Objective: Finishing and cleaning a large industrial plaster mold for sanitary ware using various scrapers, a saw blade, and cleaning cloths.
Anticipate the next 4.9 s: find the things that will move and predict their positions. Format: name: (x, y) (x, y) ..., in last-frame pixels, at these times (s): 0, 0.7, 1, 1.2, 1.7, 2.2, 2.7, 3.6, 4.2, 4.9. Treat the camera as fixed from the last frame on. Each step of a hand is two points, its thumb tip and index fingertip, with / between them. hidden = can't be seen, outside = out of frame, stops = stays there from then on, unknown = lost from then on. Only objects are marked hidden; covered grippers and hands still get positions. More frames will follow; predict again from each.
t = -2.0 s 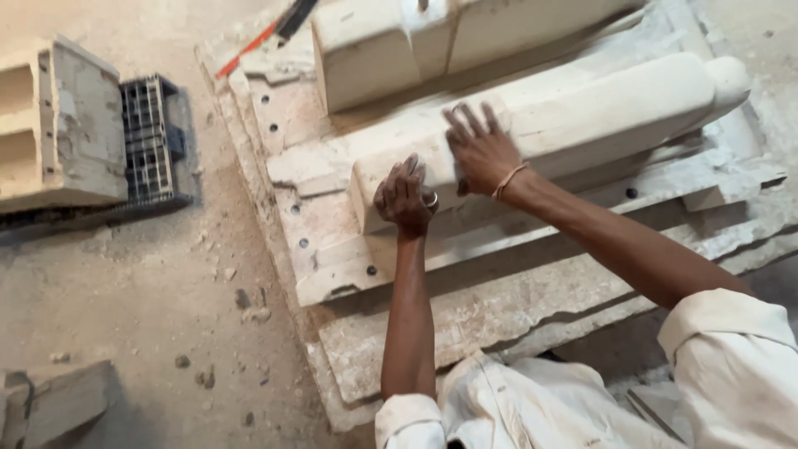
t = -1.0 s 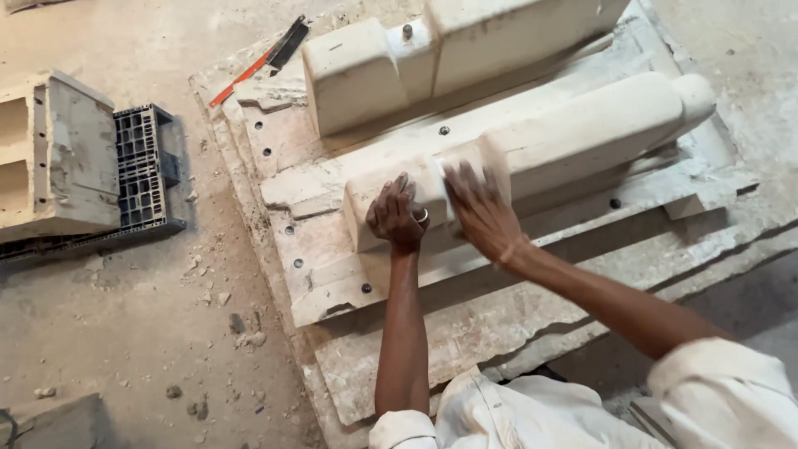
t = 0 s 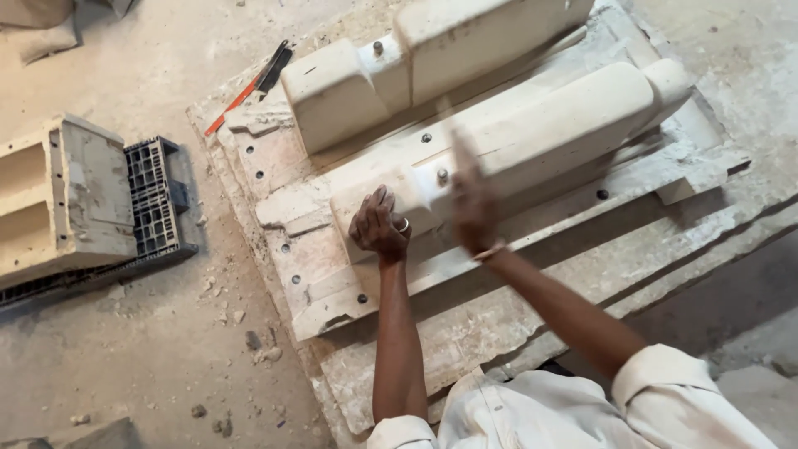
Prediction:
white mesh sanding cloth: (456, 137) (382, 151) (451, 236) (470, 196) (410, 220) (376, 157) (501, 286) (478, 224) (445, 165) hidden
left hand: (391, 209)/(394, 197) (391, 204)/(382, 193) (393, 209)/(391, 197) (392, 210)/(389, 198) (389, 204)/(384, 203) (390, 204)/(383, 196) (394, 211)/(385, 192) (495, 242)/(465, 208) (443, 173)/(435, 163) (428, 174)/(422, 171)
right hand: (455, 175)/(451, 162) (391, 167)/(400, 141) (464, 254)/(458, 239) (473, 216)/(466, 219) (427, 247)/(420, 211) (397, 186)/(393, 159) (522, 303)/(518, 292) (512, 272)/(492, 245) (531, 112)/(530, 104) (538, 115)/(535, 108)

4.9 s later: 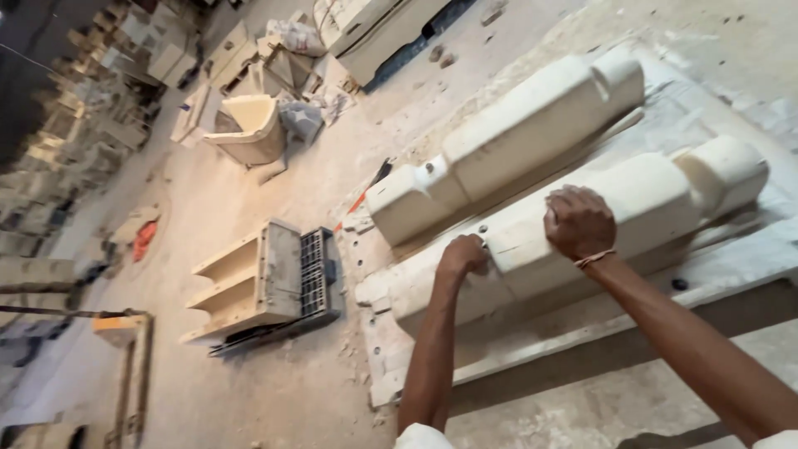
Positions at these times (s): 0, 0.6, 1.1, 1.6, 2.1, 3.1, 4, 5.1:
left hand: (480, 259)/(478, 256) (489, 257)/(487, 256) (494, 256)/(493, 253) (500, 265)/(496, 255) (500, 255)/(497, 250) (493, 261)/(491, 261) (497, 266)/(496, 261) (495, 268)/(496, 263)
right hand: (552, 208)/(550, 201) (550, 204)/(548, 197) (545, 207)/(543, 200) (546, 206)/(543, 201) (549, 207)/(545, 201) (553, 205)/(550, 199) (553, 207)/(549, 203) (532, 210)/(504, 177)

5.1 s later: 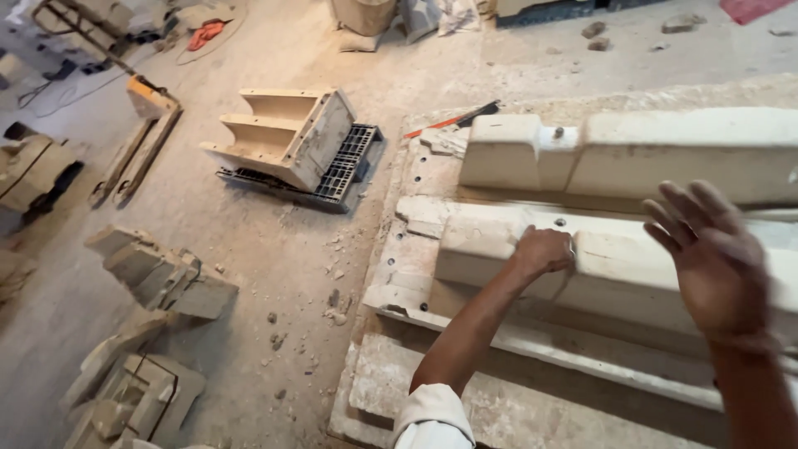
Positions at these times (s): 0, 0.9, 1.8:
left hand: (556, 260)/(557, 256) (558, 285)/(564, 252) (552, 288)/(564, 255)
right hand: (707, 232)/(692, 182) (661, 227)/(673, 238) (665, 229)/(672, 239)

